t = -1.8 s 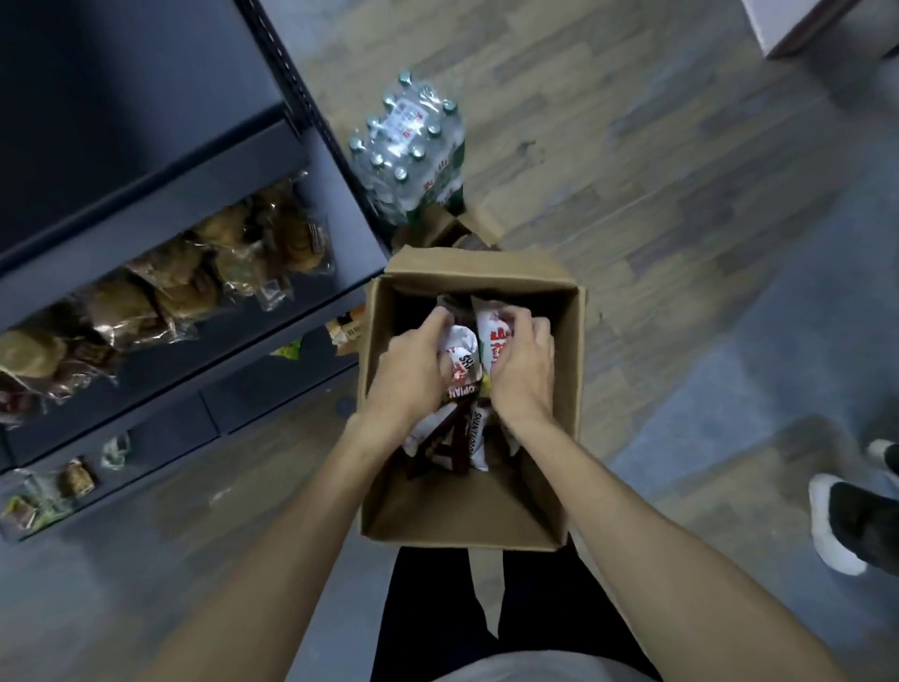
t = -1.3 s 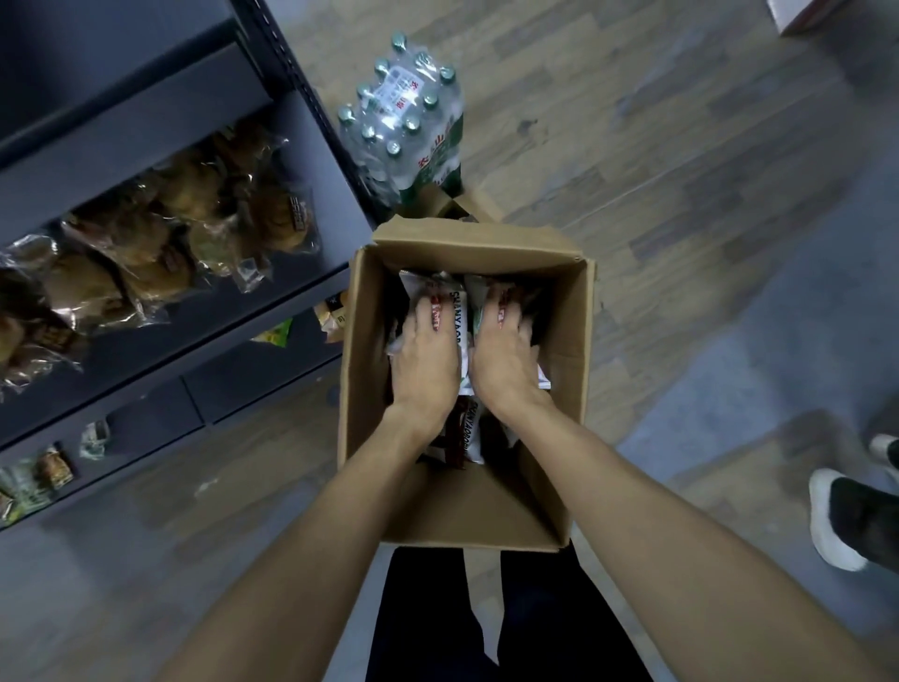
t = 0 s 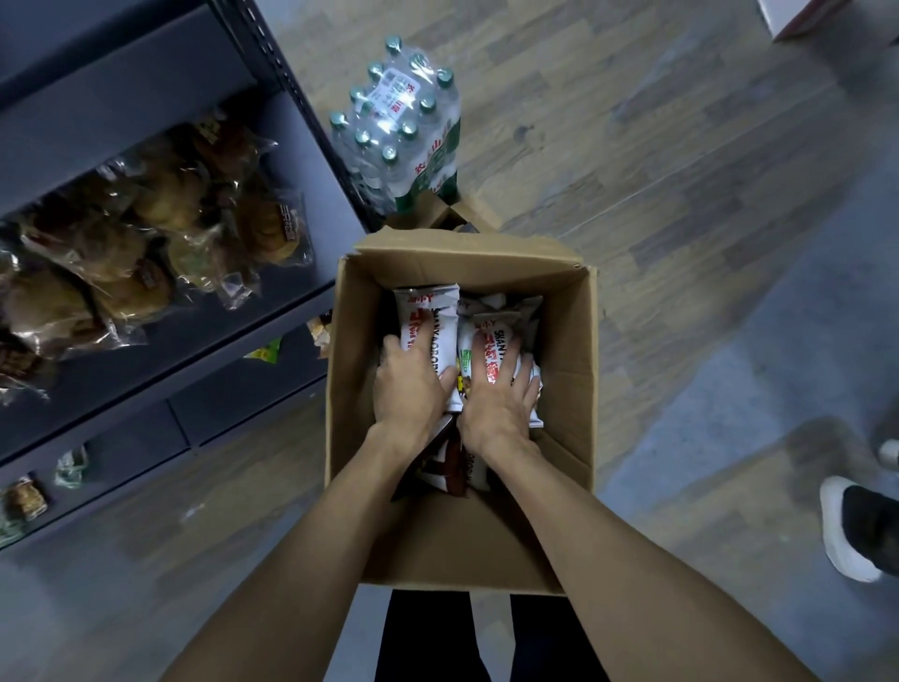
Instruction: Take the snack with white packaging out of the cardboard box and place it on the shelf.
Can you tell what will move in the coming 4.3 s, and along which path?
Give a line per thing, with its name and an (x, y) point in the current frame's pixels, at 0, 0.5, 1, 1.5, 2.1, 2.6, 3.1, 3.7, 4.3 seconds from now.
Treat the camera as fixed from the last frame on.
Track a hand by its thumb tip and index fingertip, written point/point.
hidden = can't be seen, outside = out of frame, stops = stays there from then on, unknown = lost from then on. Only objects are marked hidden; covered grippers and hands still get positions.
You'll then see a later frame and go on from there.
white snack bag: (430, 345) (432, 387) (387, 536) hidden hidden hidden hidden hidden hidden
white snack bag: (497, 354) (497, 379) (586, 493) hidden hidden hidden hidden hidden hidden
left hand: (452, 365)/(427, 315) (452, 408)/(430, 344) (455, 481)/(413, 349) unknown
right hand: (474, 402)/(483, 332) (481, 399)/(500, 337) (515, 444)/(576, 336) unknown

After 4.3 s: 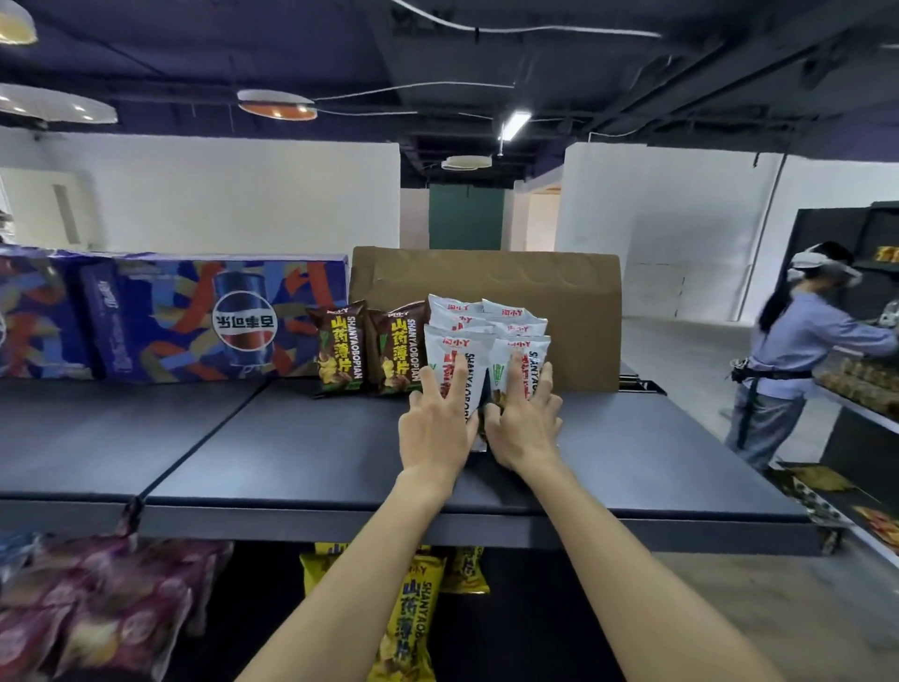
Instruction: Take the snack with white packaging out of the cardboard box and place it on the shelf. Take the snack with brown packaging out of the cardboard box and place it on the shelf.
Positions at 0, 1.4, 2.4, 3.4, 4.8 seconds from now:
white snack bag: (455, 387) (456, 407) (453, 400) (457, 417) hidden
white snack bag: (517, 380) (521, 383) (520, 387) (523, 410) hidden
left hand: (476, 414)/(457, 357) (462, 488)/(453, 428) (464, 468)/(461, 425) (684, 643)/(662, 606) outside
right hand: (493, 401)/(519, 350) (455, 418)/(481, 382) (478, 453)/(481, 402) (830, 660)/(848, 645) outside

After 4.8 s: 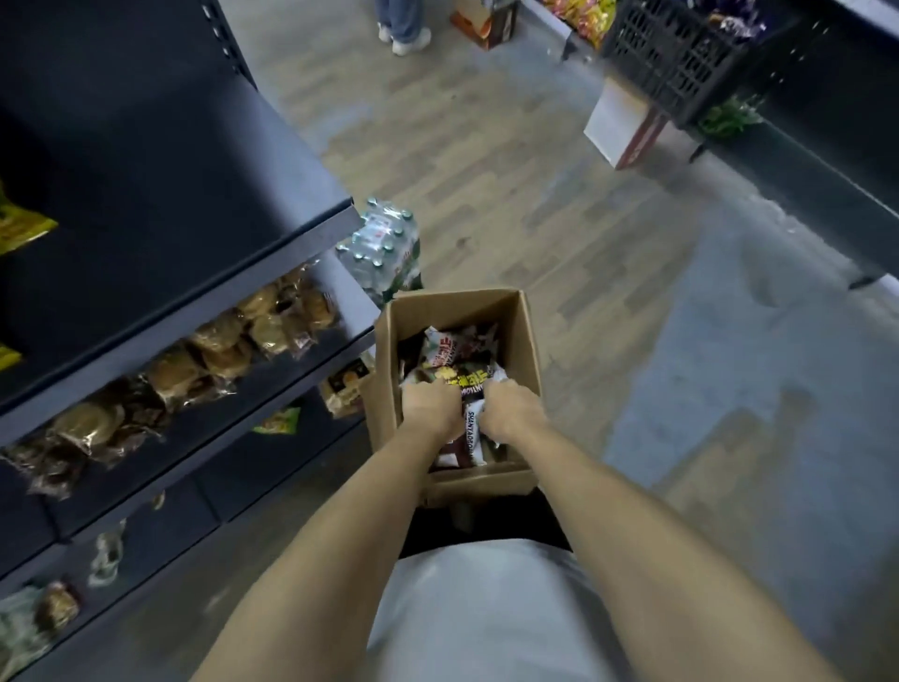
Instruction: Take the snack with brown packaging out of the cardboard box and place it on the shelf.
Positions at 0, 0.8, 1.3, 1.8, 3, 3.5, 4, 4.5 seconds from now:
brown snack bag: hidden (436, 407) (430, 424) (434, 416) (444, 363) (449, 367) (441, 369) (439, 358)
brown snack bag: (461, 380) (461, 380) (461, 382) (462, 383) (474, 359) (483, 357) (476, 370) (478, 354)
left hand: (451, 408)/(448, 407) (462, 420)/(453, 409) (472, 440)/(455, 426) (447, 435)/(428, 410) (432, 366)/(424, 361) (455, 384)/(445, 339) (442, 381)/(434, 348) (449, 381)/(437, 343)
right hand: (488, 410)/(491, 399) (482, 391)/(492, 364) unknown

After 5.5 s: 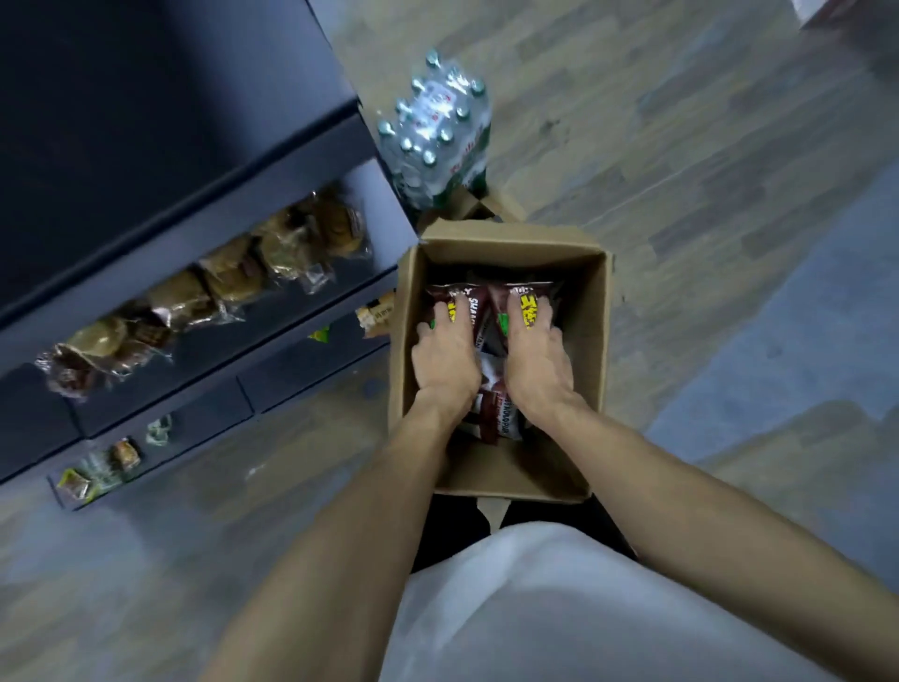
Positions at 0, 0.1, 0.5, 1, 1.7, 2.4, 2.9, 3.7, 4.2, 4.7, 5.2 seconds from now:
brown snack bag: (458, 318) (458, 309) (452, 278) (382, 332) hidden hidden hidden hidden hidden hidden hidden
brown snack bag: (523, 316) (527, 310) (562, 290) (557, 315) hidden hidden hidden hidden hidden hidden hidden
left hand: (462, 351)/(459, 299) (465, 346)/(462, 291) (466, 331)/(457, 268) (392, 447)/(354, 351) unknown
right hand: (521, 361)/(520, 291) (520, 363)/(528, 284) (550, 360)/(564, 270) (528, 478)/(561, 367) unknown

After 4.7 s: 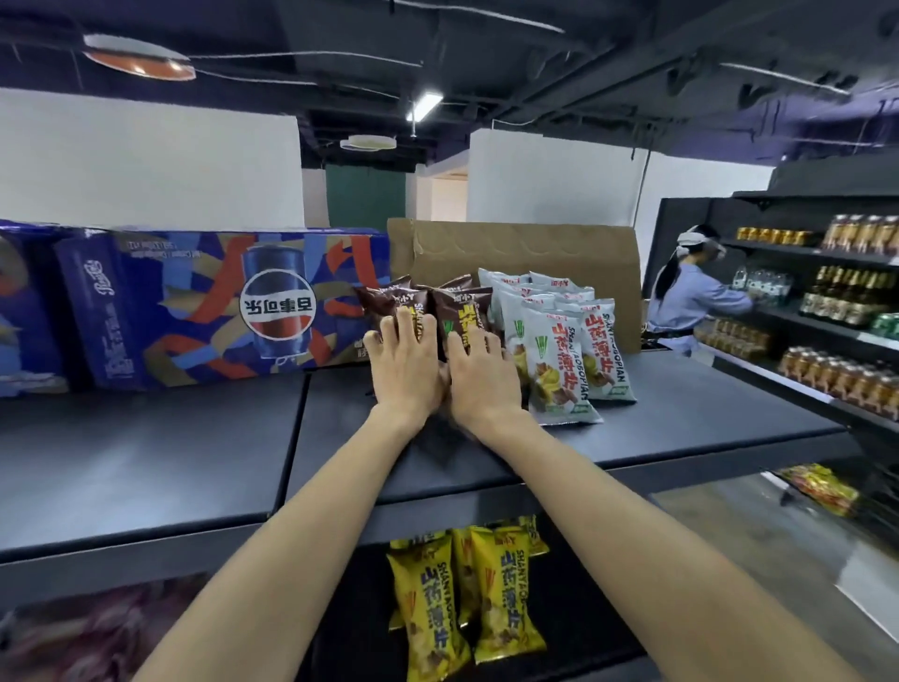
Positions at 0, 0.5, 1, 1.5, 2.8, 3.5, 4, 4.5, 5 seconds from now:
left hand: (432, 357)/(419, 323) (444, 364)/(436, 346) (658, 445)/(629, 437) outside outside outside outside outside outside
right hand: (449, 368)/(455, 335) (472, 381)/(478, 347) (697, 475)/(697, 456) outside outside outside outside outside outside

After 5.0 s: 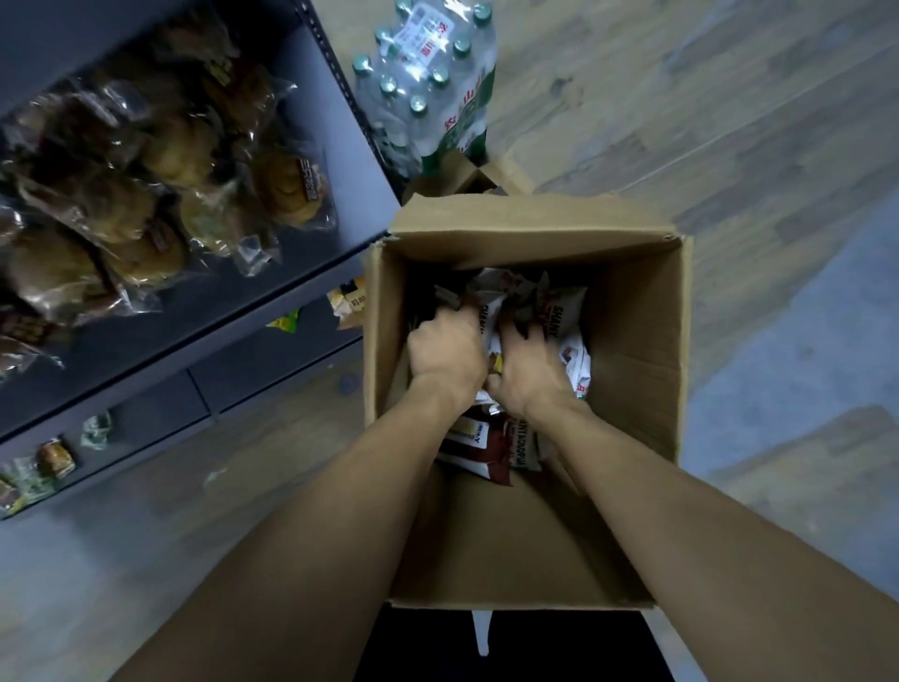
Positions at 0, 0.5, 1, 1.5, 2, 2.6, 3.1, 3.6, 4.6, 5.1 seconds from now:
white snack bag: (471, 330) (480, 313) (511, 307) (523, 398) hidden hidden hidden hidden hidden hidden
white snack bag: (545, 330) (574, 310) (679, 303) (889, 412) hidden hidden hidden hidden hidden hidden
left hand: (474, 338)/(466, 311) (479, 341)/(471, 293) (500, 359)/(498, 301) (544, 639)/(535, 521) unknown
right hand: (488, 371)/(503, 313) (533, 353)/(585, 292) (621, 392)/(720, 290) (830, 617)/outside unknown

